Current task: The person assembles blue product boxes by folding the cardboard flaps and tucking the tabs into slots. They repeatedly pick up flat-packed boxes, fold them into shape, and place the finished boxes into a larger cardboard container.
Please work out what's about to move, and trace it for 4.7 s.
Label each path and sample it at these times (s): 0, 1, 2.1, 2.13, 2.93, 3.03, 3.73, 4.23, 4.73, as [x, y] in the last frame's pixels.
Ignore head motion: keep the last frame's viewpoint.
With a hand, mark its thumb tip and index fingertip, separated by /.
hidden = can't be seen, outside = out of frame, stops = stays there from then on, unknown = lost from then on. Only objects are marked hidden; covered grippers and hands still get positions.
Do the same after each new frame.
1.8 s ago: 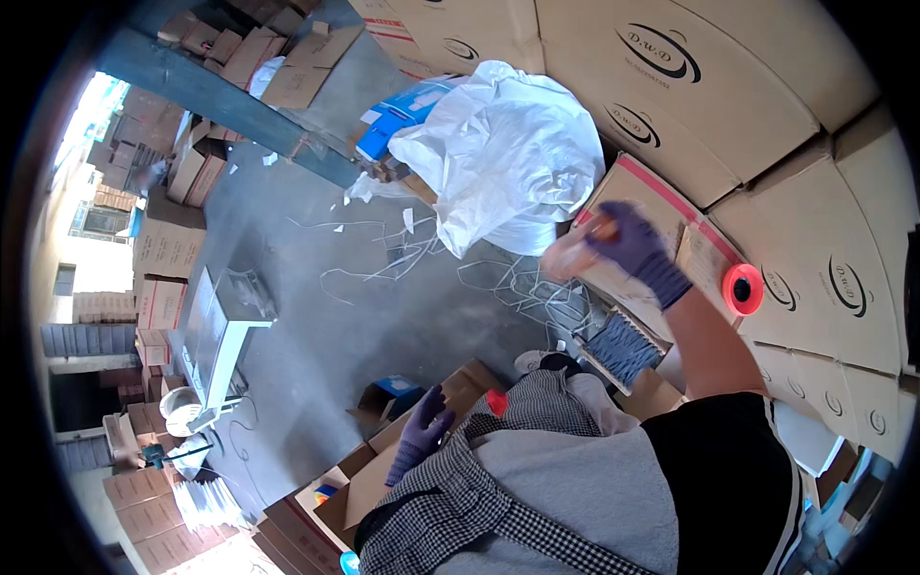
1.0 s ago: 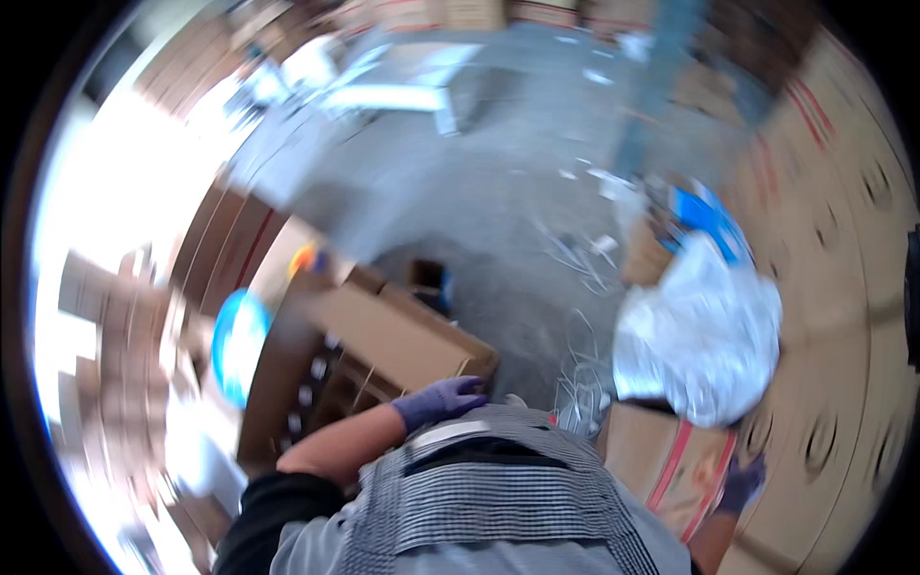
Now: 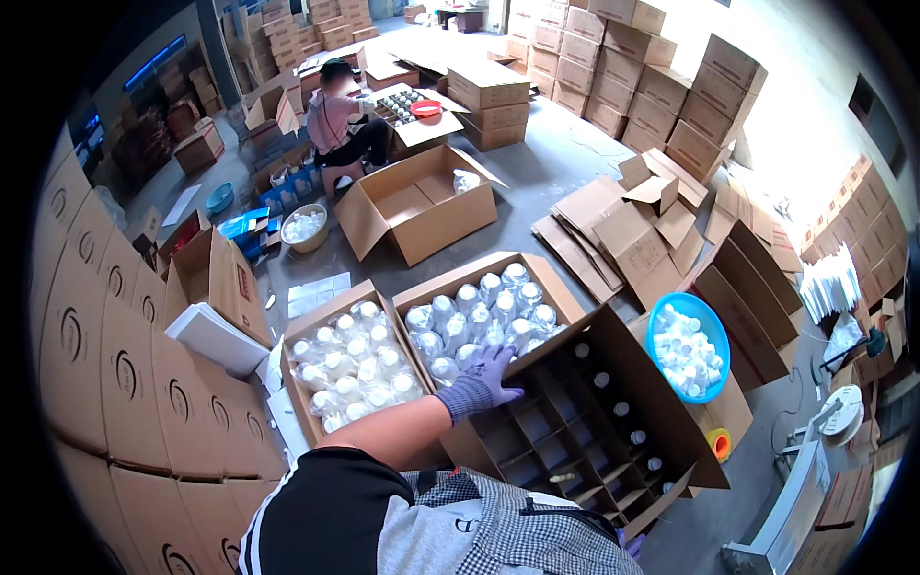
large cardboard carton with dividers: [575, 431] [606, 432] [672, 476] [674, 476] [673, 503] [676, 502] [657, 494] [646, 465] [606, 449]
left hand: [520, 393]/[510, 348] [508, 370]/[507, 371] [496, 337]/[489, 341] [498, 338]/[490, 342] [521, 347]/[510, 347] [522, 347]/[512, 348] [494, 345]/[492, 346] [500, 343]/[497, 338] [494, 348]/[500, 350]
right hand: [616, 533]/[629, 526] [621, 525]/[631, 521] [621, 538]/[620, 534] [620, 541]/[619, 537] [631, 554]/[628, 550] [632, 551]/[628, 549] [624, 551]/[623, 546] [631, 558]/[637, 552] [608, 567]/[620, 568]

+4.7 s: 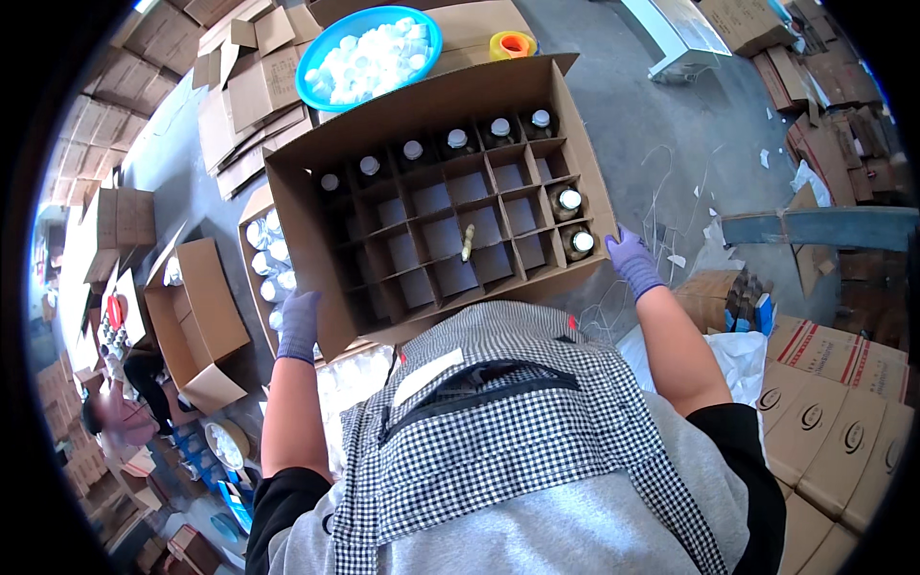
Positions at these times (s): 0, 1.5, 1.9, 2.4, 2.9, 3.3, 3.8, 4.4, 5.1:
large cardboard carton with dividers: [438, 216] [486, 190] [449, 187] [452, 190] [473, 167] stops
bundle of flat blue product boxes: [765, 319] [765, 319] [765, 319] [765, 319] [765, 319] [765, 319] [765, 319] [769, 309] [750, 332]
left hand: [317, 298]/[320, 291] [386, 311]/[404, 309] [411, 301]/[430, 308] [443, 338]/[435, 324] [468, 305]/[465, 291] [478, 299]/[483, 286] [449, 302]/[451, 293] [466, 284]/[462, 276] [480, 286]/[475, 277]
right hand: [607, 237]/[616, 221] [596, 247]/[602, 229] [618, 258]/[625, 242] [516, 379]/[515, 377] [516, 361]/[514, 362] [550, 300]/[551, 302] [721, 264]/[717, 261] [775, 313]/[767, 312] [746, 344]/[744, 341]

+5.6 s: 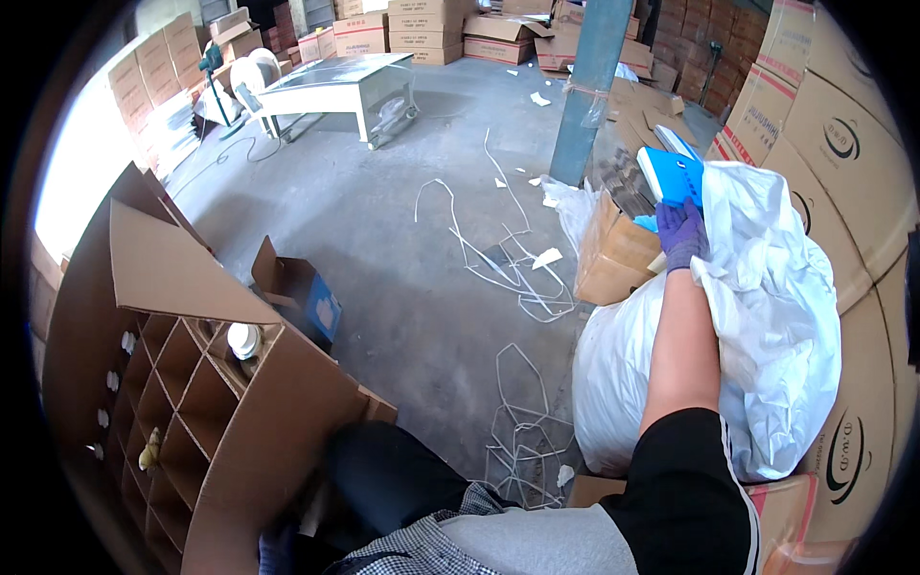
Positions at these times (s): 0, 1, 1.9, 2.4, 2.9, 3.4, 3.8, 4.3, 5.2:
bundle of flat blue product boxes: [676, 180] [662, 214] [485, 288] [370, 255] [169, 553] [201, 534] [202, 525] [205, 525] [234, 526]
small yellowish hand tool: [149, 450] [149, 450] [149, 450] [149, 450] [152, 441] [155, 431] [157, 424] [194, 297] hidden
left hand: [294, 529]/[289, 517] [303, 529]/[297, 521] [324, 250]/[391, 263] [196, 417]/[213, 288] unknown
right hand: [682, 198]/[674, 197] [683, 231]/[674, 226] [582, 357]/[563, 334] [597, 358]/[582, 313] outside/[209, 504] [142, 430]/[143, 411] [142, 413]/[143, 411] [185, 276]/[188, 271] [299, 485]/[278, 446]

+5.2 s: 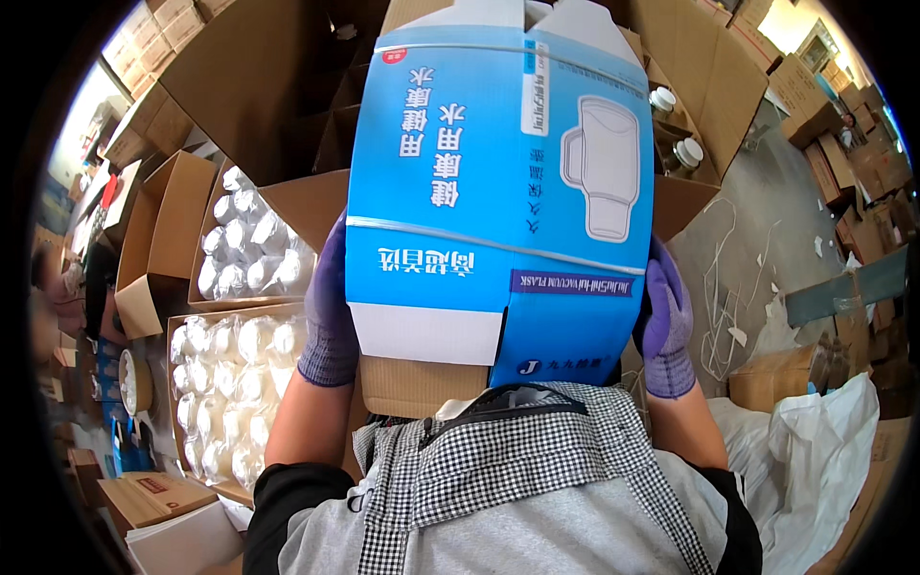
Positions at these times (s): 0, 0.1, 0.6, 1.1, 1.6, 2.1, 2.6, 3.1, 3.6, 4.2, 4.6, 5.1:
bundle of flat blue product boxes: [496, 201] [497, 202] [502, 219] [502, 224] [502, 218] [493, 184] [496, 180] [503, 153] [509, 149] [493, 162] [493, 162] [493, 176]
white plastic strap loop: [496, 244] [496, 244] [502, 282] [494, 389] [678, 489] hidden hidden hidden hidden hidden hidden hidden
white plastic strap loop: [510, 47] [510, 47] [510, 47] [510, 47] [510, 47] [521, 65] [530, 83] [528, 87] [545, 96] outside [773, 280] hidden
left hand: [347, 235]/[373, 201] [352, 251]/[361, 215] [359, 305]/[364, 287] [356, 395]/[370, 373] [324, 266]/[365, 251] [363, 248]/[384, 225] [359, 137]/[357, 102] [366, 88]/[360, 71] [287, 79]/[304, 52] outside [310, 94]/[268, 64] [474, 37]/outside
right hand: [656, 259]/[646, 221] [642, 284]/[639, 248] [646, 312]/[642, 296] [627, 435]/[613, 420] [810, 479]/[788, 479] [749, 346]/[752, 332] [653, 147]/[654, 117] [665, 117]/[665, 106] [707, 118]/[712, 93] outside [785, 284]/[787, 276] [580, 166]/[632, 76]

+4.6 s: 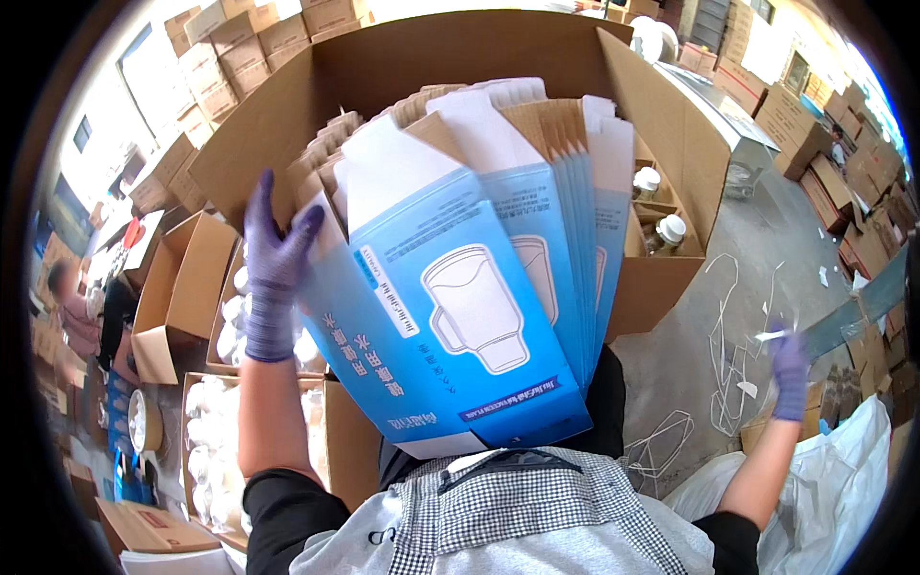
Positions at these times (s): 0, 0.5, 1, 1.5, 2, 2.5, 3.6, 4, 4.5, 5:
bundle of flat blue product boxes: [460, 280] [464, 287] [452, 277] [419, 306] [450, 302] [432, 331] [394, 349] [376, 344] [367, 314] [433, 320]
left hand: [307, 199]/[269, 165] [439, 152]/[377, 79] [314, 219]/[331, 221] [214, 336]/[238, 303] [228, 333]/[248, 308] [225, 362]/[237, 338] [238, 300]/[266, 269] [237, 393]/[251, 348] [235, 313]/[261, 291] [291, 236]/[332, 223]
right hand: [782, 332]/[785, 322] [548, 267]/[591, 170] [548, 287]/[590, 189] [605, 168]/[609, 154] [685, 224]/[670, 199] [708, 276]/[704, 220] [285, 411]/[254, 277] [460, 252]/[456, 191] [461, 170]/[465, 152] [527, 217]/[562, 162]

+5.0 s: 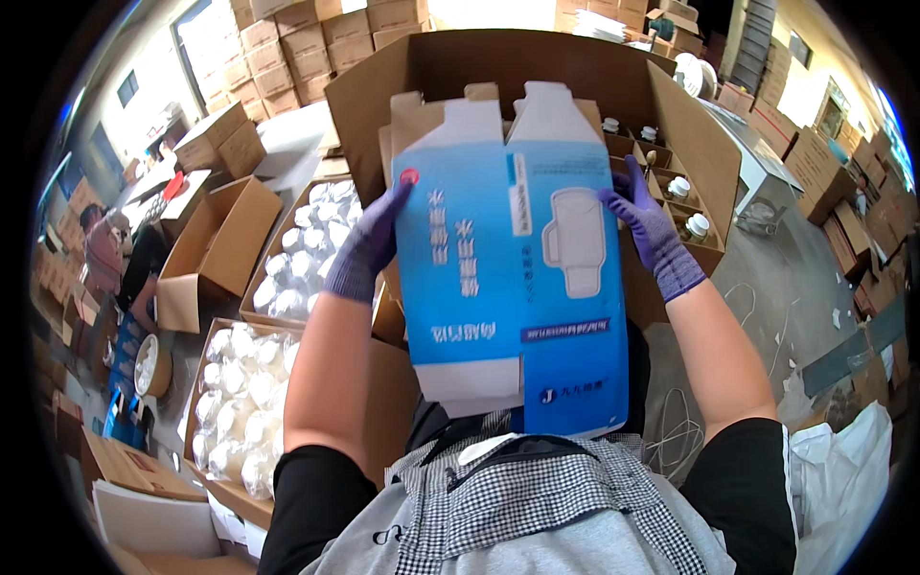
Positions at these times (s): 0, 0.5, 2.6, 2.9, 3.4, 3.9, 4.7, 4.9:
bundle of flat blue product boxes: [510, 266] [536, 162] [553, 170] stops
blue product box: hidden hidden [602, 303] [641, 392] [594, 367] [577, 371] [717, 411] [779, 380]
left hand: [398, 176]/[424, 183] [426, 55]/[445, 73] [430, 181]/[428, 170] [554, 369]/[565, 277] [558, 383]/[569, 311] [539, 364]/[537, 311] [685, 358]/[718, 307] [563, 322]/[581, 310]
right hand: [595, 194]/[618, 164] [597, 67]/[583, 76] [767, 307]/[705, 293] [734, 363]/[721, 316] [630, 437]/[634, 387] [573, 470]/[572, 404] [778, 285]/[760, 290] [815, 334]/[811, 336]

